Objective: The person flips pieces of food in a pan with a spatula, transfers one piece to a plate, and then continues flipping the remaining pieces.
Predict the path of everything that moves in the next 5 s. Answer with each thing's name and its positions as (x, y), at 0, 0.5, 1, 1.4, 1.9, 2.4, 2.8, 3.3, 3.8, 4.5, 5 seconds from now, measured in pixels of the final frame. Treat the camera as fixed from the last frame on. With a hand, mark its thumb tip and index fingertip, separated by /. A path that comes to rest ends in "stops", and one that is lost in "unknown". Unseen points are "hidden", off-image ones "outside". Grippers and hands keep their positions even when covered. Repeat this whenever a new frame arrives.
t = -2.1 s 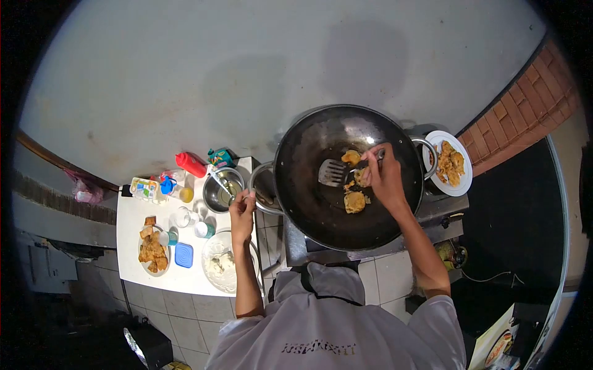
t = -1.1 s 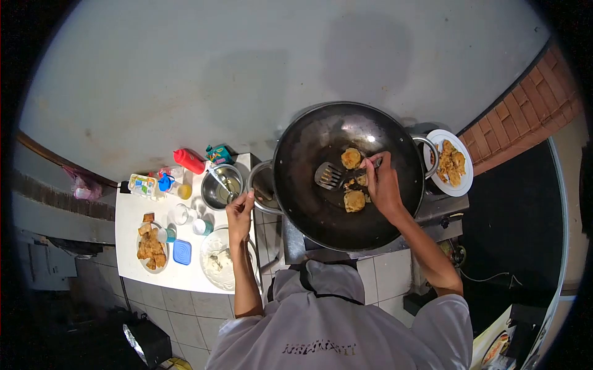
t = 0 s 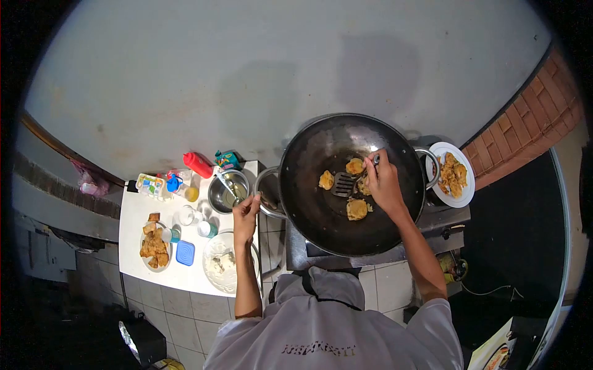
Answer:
slotted metal spatula: (352, 179) (338, 176) (347, 179) (344, 180) (345, 180) (343, 179) (354, 181) (351, 179) (350, 177) (352, 179) (337, 173)
small round fried patty: (326, 180) (328, 180) (326, 178) (327, 179) (327, 179) (327, 179) (327, 179) (327, 179) (327, 179) (327, 179) (311, 178)
right hand: (367, 159)/(370, 159) (356, 155)/(359, 155) (372, 158)/(376, 158) (370, 167)/(375, 166) (373, 167)/(377, 166) (367, 166)/(372, 164) (380, 160)/(381, 161) (374, 169)/(376, 168) (371, 170)/(373, 169) (361, 174)/(365, 169) (351, 166)/(355, 161)

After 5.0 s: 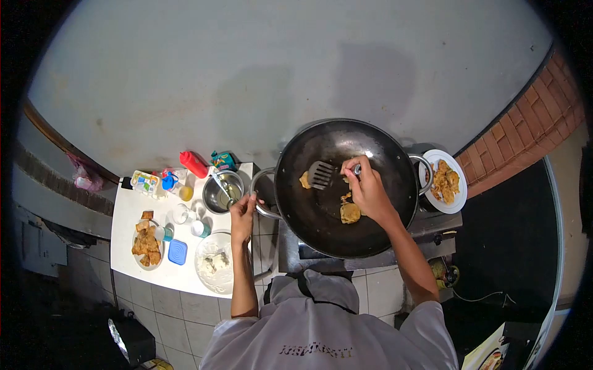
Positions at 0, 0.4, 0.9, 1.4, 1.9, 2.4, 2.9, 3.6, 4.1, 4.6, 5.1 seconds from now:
slotted metal spatula: (333, 175) (336, 182) (338, 186) (339, 187) (354, 179) (349, 183) (332, 179) (336, 189) (337, 188) (337, 188) (354, 189)
small round fried patty: (307, 179) (324, 187) (324, 186) (324, 186) (324, 185) (318, 186) (320, 188) stops
right hand: (347, 169)/(350, 164) (358, 165)/(360, 162) (365, 179)/(367, 178) (364, 179)/(367, 178) (367, 174)/(372, 169) (361, 174)/(363, 173) (350, 173)/(353, 170) (360, 181)/(361, 183) (362, 181)/(362, 183) (353, 178)/(356, 179) (366, 182)/(368, 181)

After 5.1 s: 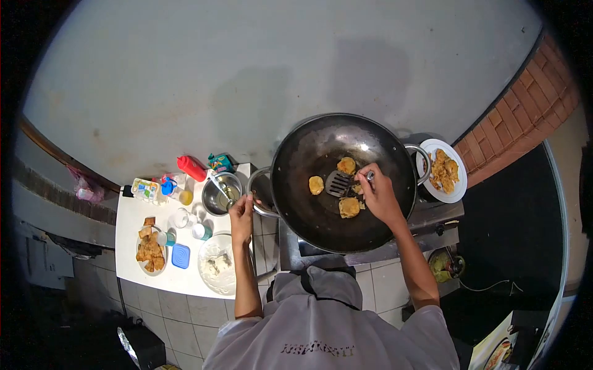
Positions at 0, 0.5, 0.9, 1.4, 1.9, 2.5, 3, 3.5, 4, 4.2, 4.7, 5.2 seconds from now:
slotted metal spatula: (348, 182) (336, 181) (331, 184) (340, 189) (339, 192) (339, 191) (357, 179) (344, 183) (334, 192) (339, 188) (333, 191) (335, 191)
right hand: (360, 175)/(363, 174) (346, 181)/(348, 176) (346, 183)/(348, 179) (360, 177)/(363, 177) (357, 185)/(361, 185) (352, 189)/(355, 187) (367, 178)/(369, 175) (358, 179)/(359, 177) (350, 181)/(353, 180) (356, 177)/(358, 178) (356, 181)/(359, 183) (353, 184)/(356, 183)

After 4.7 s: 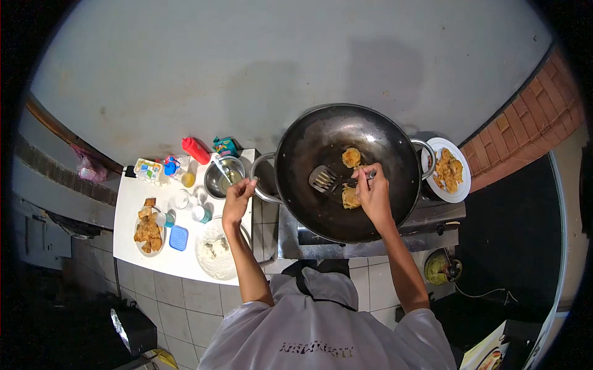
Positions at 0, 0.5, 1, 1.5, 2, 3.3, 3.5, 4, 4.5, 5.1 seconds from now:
slotted metal spatula: (336, 179) (337, 178) (360, 180) (359, 176) (346, 173) (356, 175) (351, 176) (340, 177) (370, 187) (401, 208)
right hand: (360, 170)/(363, 172) (357, 172)/(360, 171) (373, 173)/(377, 172) (368, 173)/(371, 171) (356, 169)/(359, 168) (368, 170)/(370, 168) (366, 171)/(367, 169) (355, 173)/(358, 172) (397, 194)/(395, 189) (415, 238)/(411, 229)

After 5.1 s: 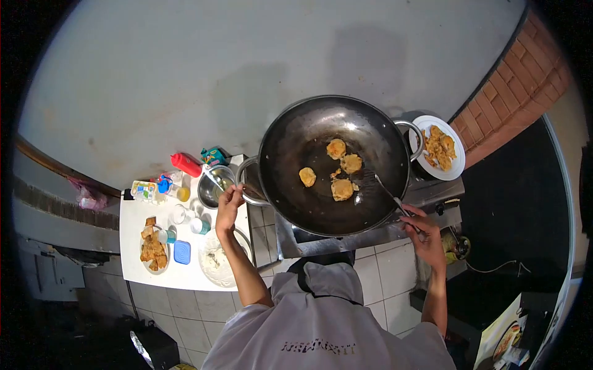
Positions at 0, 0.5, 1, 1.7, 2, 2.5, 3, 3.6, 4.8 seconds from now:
slotted metal spatula: (389, 193) (377, 182) (369, 194) stops
right hand: (409, 223)/(404, 214) (407, 214)/(402, 205) (415, 201)/(417, 188) outside outside outside outside (282, 359)/(287, 350) (324, 199)/(331, 202)

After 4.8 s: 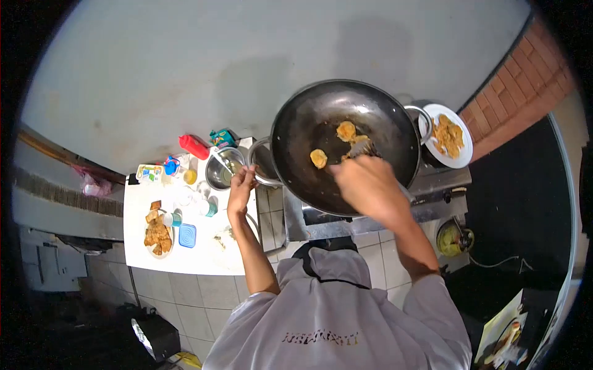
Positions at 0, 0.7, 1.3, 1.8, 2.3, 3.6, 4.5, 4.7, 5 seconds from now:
slotted metal spatula: (373, 157) (381, 167) (374, 149) (368, 148) (363, 156) (355, 153) (358, 133) (362, 136) (363, 145)
metal spoon: (224, 165) (223, 158) (224, 158) (222, 161) (223, 160) (226, 161) (230, 152) stops
large squarish fried patty: (353, 170) (353, 170) (353, 170) (353, 170) (326, 176) (334, 166) (337, 161) (337, 165) (336, 174)
right hand: (340, 173)/(347, 177) (402, 188)/(416, 193) (383, 141)/(389, 139) (380, 137)/(382, 135) (386, 150)/(387, 146) (368, 156)/(371, 148) (372, 124)/(372, 124) (381, 130)/(380, 128) (382, 150)/(382, 141)

